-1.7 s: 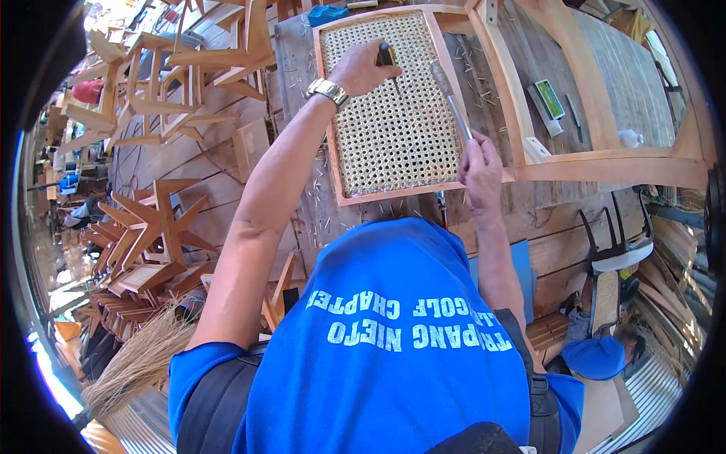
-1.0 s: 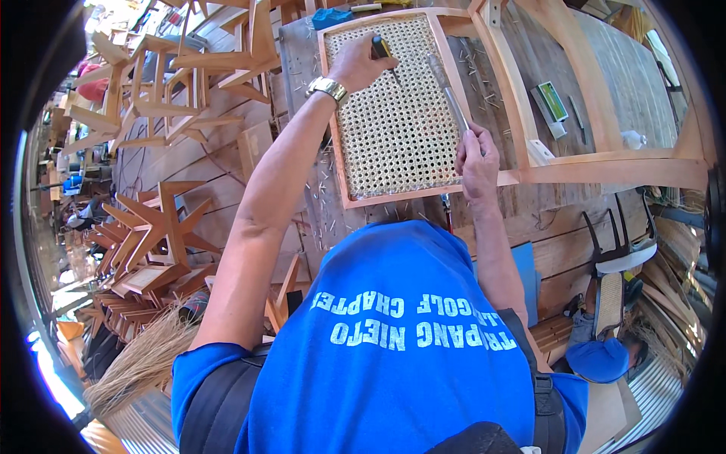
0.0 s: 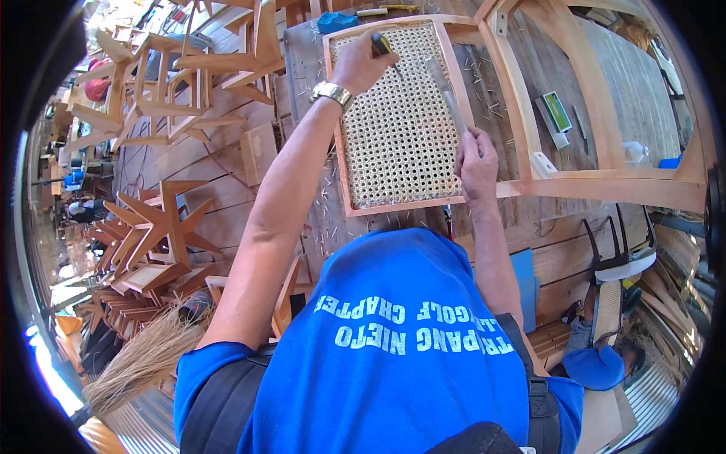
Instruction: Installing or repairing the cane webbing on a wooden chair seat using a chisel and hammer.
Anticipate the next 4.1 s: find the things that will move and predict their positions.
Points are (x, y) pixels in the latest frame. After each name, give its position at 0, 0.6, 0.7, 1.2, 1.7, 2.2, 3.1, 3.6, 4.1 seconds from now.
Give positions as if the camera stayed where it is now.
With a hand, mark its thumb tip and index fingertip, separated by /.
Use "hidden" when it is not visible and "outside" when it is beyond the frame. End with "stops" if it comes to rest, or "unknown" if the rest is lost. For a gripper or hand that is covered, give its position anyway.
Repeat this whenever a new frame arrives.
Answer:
black and yellow screwdriver: (387, 51) (378, 42) (381, 44) (378, 65) (409, 87) (409, 87) (400, 92) (390, 92) (405, 125)
metal-handled hammer: (450, 103) (450, 93) (450, 93) (485, 120) (481, 143) (474, 142) (448, 144) (461, 139) (483, 162)
left hand: (401, 61)/(379, 52) (395, 48)/(373, 43) (396, 52)/(374, 45) (395, 72)/(375, 65) (423, 98)/(403, 84) (421, 100)/(403, 87) (414, 103)/(398, 89) (407, 101)/(390, 89) (418, 135)/(405, 122)
right hand: (462, 133)/(457, 127) (463, 121)/(456, 117) (462, 121)/(455, 116) (499, 155)/(494, 144) (498, 177)/(492, 166) (489, 176)/(484, 166) (473, 171)/(466, 160) (482, 175)/(477, 163) (499, 199)/(494, 185)

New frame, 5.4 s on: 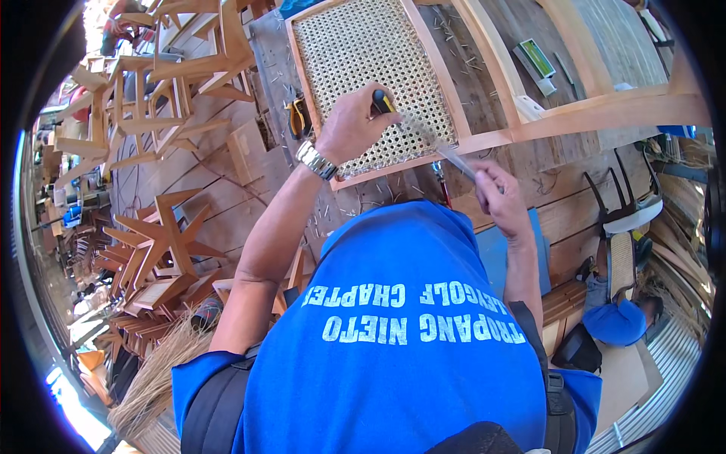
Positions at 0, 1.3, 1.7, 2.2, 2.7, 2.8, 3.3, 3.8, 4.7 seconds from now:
black and yellow screwdriver: (386, 106) (383, 115) (388, 120) (385, 125) (278, 151) (271, 171) (284, 296) (339, 366) (282, 356)
metal-handled hammer: (447, 152) (463, 148) (467, 151) (464, 152) (487, 197) (502, 198) (491, 187) (494, 191) (410, 242)
left hand: (398, 119)/(385, 105) (392, 125)/(382, 109) (401, 134)/(391, 116) (402, 140)/(393, 123) (297, 144)/(299, 140) (293, 158)/(298, 156) (317, 314)/(322, 306) (362, 342)/(360, 338) (283, 251)/(282, 248)
right hand: (482, 172)/(472, 163) (495, 185)/(485, 174) (498, 188)/(488, 177) (501, 186)/(490, 177) (530, 222)/(521, 216) (534, 220)/(527, 217) (521, 191)/(522, 194) (519, 184)/(520, 182) (443, 236)/(434, 227)

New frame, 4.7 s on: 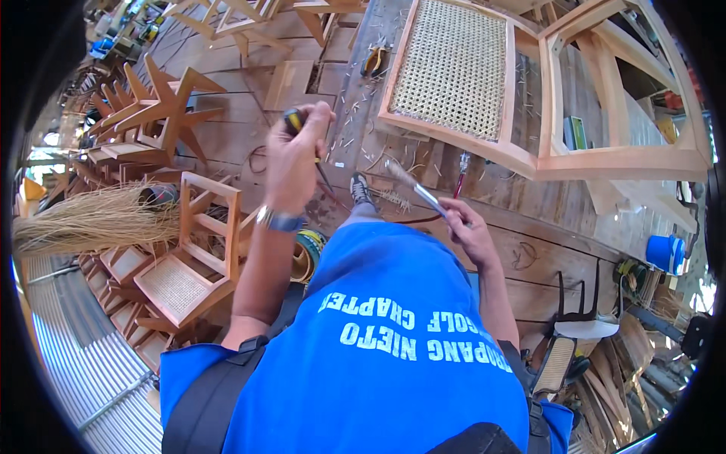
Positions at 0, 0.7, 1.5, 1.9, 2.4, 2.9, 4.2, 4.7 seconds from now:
black and yellow screwdriver: (304, 136) (354, 126) (364, 121) stops
metal-handled hammer: (423, 192) (386, 146) (390, 149) (396, 152) stops
left hand: (325, 112)/(324, 111) (366, 137)/(359, 138) (329, 243)/(334, 251) (330, 255)/(333, 256) (340, 277)/(347, 269) (258, 309)/(278, 245) outside/(462, 293) outside/(433, 262)
right hand: (446, 212)/(439, 203) (405, 184)/(395, 167) (409, 181)/(397, 166) (413, 240)/(407, 237) (408, 264)/(401, 261) (598, 343)/(590, 289) (640, 291)/(619, 253) (641, 282)/(615, 253)

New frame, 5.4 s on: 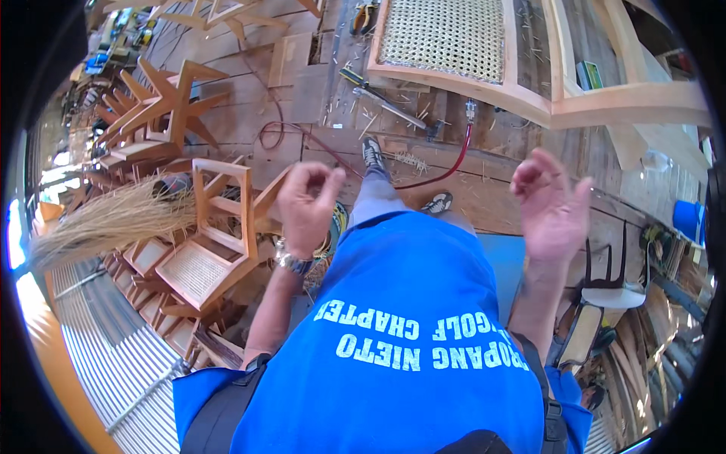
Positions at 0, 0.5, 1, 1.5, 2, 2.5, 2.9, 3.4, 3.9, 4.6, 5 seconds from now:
black and yellow screwdriver: (357, 81) (357, 81) (359, 87) (308, 72) (339, 22) outside outside (434, 3) (441, 8) outside outside
metal-handled hammer: (394, 108) (394, 108) (388, 112) (503, 83) (565, 42) (536, 77) (503, 66) (502, 57) (489, 58) (526, 60) (531, 56)
left hand: (333, 177)/(330, 178) (338, 114)/(339, 116) (359, 76)/(344, 84) (285, 74)/(297, 75) (332, 35)/(333, 31) outside outside (448, 15)/(441, 10) (452, 24)/(446, 15) (454, 12)/(446, 4) (456, 11)/(448, 3)
right hand: (592, 184)/(542, 157) (404, 131)/(420, 109) (399, 130)/(406, 120) (484, 122)/(458, 129) (580, 102)/(572, 84) (532, 127)/(539, 110) (512, 114)/(516, 98) (505, 96)/(507, 84) (496, 100)/(502, 85) (519, 97)/(524, 89) (524, 92)/(530, 83)

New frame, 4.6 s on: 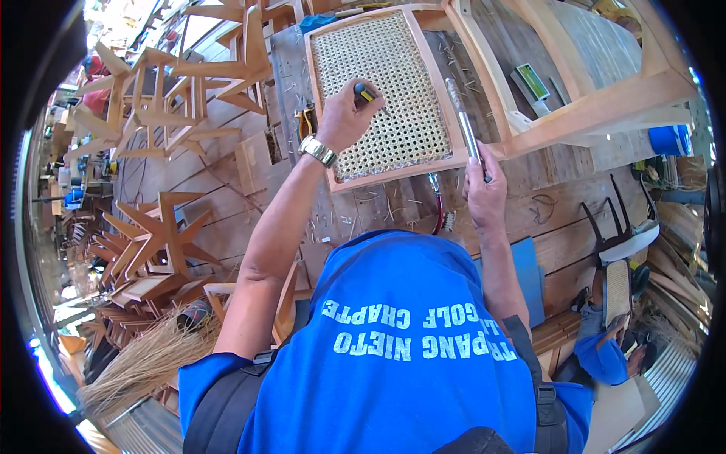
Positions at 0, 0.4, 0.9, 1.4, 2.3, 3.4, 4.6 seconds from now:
black and yellow screwdriver: (369, 95) (368, 91) (379, 105) (372, 112) (361, 124) (381, 113) (384, 135)
metal-handled hammer: (465, 127) (469, 123) (456, 136) (437, 156) (466, 161) (469, 143) (466, 162)
left hand: (383, 101)/(373, 95) (385, 99)/(374, 91) (392, 110)/(382, 102) (389, 118)/(382, 109) (375, 128)/(366, 118) (397, 121)/(388, 112) (398, 145)/(392, 132)
right hand: (471, 159)/(472, 144) (474, 153)/(476, 137) (464, 167)/(462, 151) (460, 179)/(457, 162) (475, 193)/(472, 177) (482, 178)/(477, 160) (487, 196)/(481, 180)

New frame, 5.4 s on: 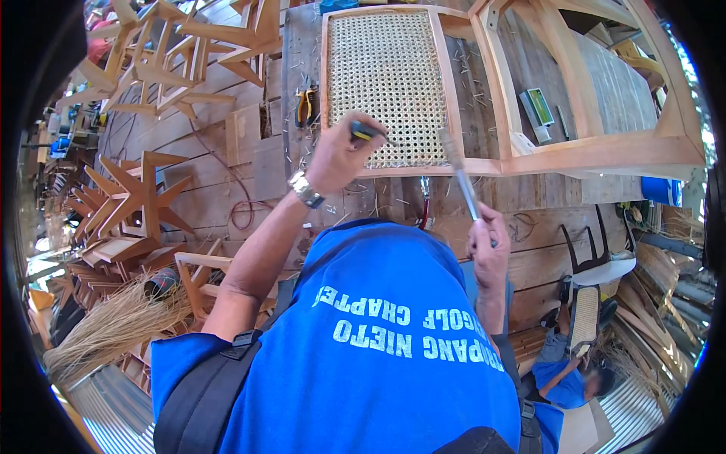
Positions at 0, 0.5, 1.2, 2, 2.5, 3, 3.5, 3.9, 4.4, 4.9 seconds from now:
black and yellow screwdriver: (366, 133) (365, 93) (349, 58) (370, 66) (359, 73) (381, 70) (374, 61) (386, 80) (386, 84) (387, 91)
metal-handled hammer: (465, 184) (469, 160) (464, 126) (443, 98) (463, 117) (435, 118) (457, 113) (436, 128) (466, 123) (451, 136)
left hand: (378, 143)/(373, 130) (381, 96)/(370, 87) (363, 60)/(353, 54) (385, 70)/(377, 63) (376, 78)/(367, 69) (394, 78)/(386, 68) (385, 71)/(379, 60) (397, 89)/(390, 79) (402, 95)/(393, 82) (398, 102)/(392, 90)
right hand: (477, 221)/(475, 205) (480, 192)/(479, 178) (469, 155)/(469, 140) (451, 128)/(452, 114) (469, 147)/(467, 133) (451, 145)/(449, 132) (462, 139)/(459, 127) (457, 150)/(453, 139) (469, 152)/(468, 142) (462, 164)/(461, 151)

